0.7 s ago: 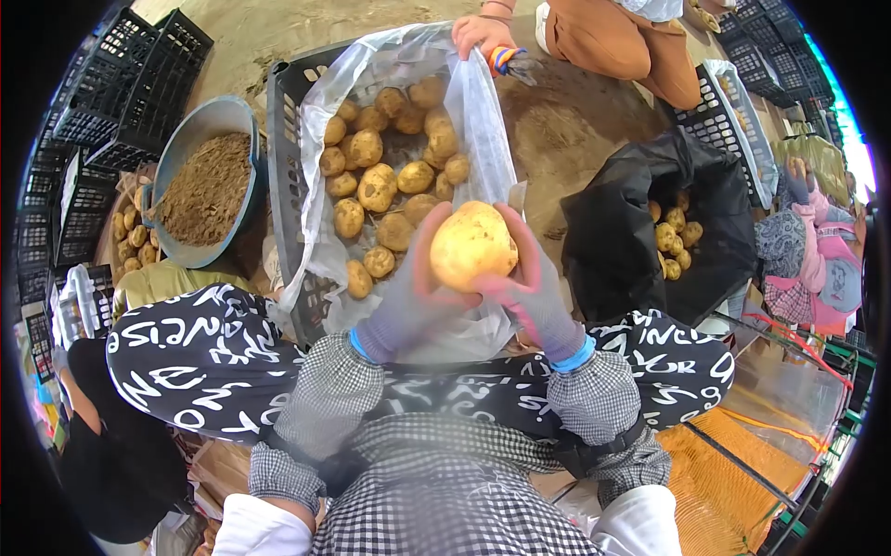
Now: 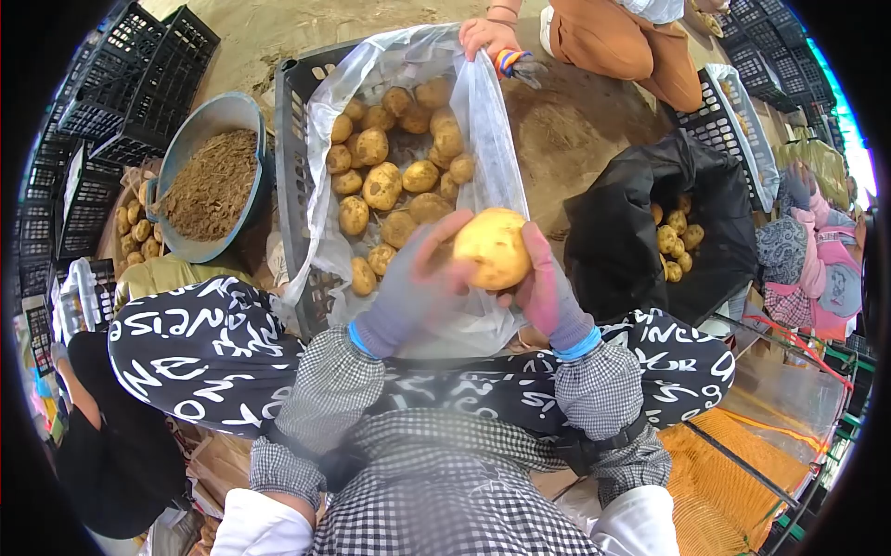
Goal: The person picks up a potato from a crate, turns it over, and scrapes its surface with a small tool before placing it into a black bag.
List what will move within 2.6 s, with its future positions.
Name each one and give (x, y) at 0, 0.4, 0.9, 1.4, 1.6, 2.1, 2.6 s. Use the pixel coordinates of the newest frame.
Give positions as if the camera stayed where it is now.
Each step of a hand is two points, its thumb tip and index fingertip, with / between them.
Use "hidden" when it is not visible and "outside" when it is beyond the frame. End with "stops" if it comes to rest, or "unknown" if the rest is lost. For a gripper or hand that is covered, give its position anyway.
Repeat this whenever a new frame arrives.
large yellow potato: (493, 249) (499, 248) (502, 255) (472, 234) (486, 246) (469, 260) (474, 273)
left hand: (472, 275)/(461, 219) (471, 277)/(469, 227) (470, 287)/(472, 259) (460, 262)/(444, 203) (468, 278)/(452, 206) (450, 267)/(451, 230) (442, 258)/(462, 234)
right hand: (537, 219)/(492, 219) (544, 213)/(488, 220) (547, 222)/(487, 230) (477, 282)/(504, 198) (478, 292)/(501, 206) (482, 282)/(494, 226) (500, 276)/(498, 232)

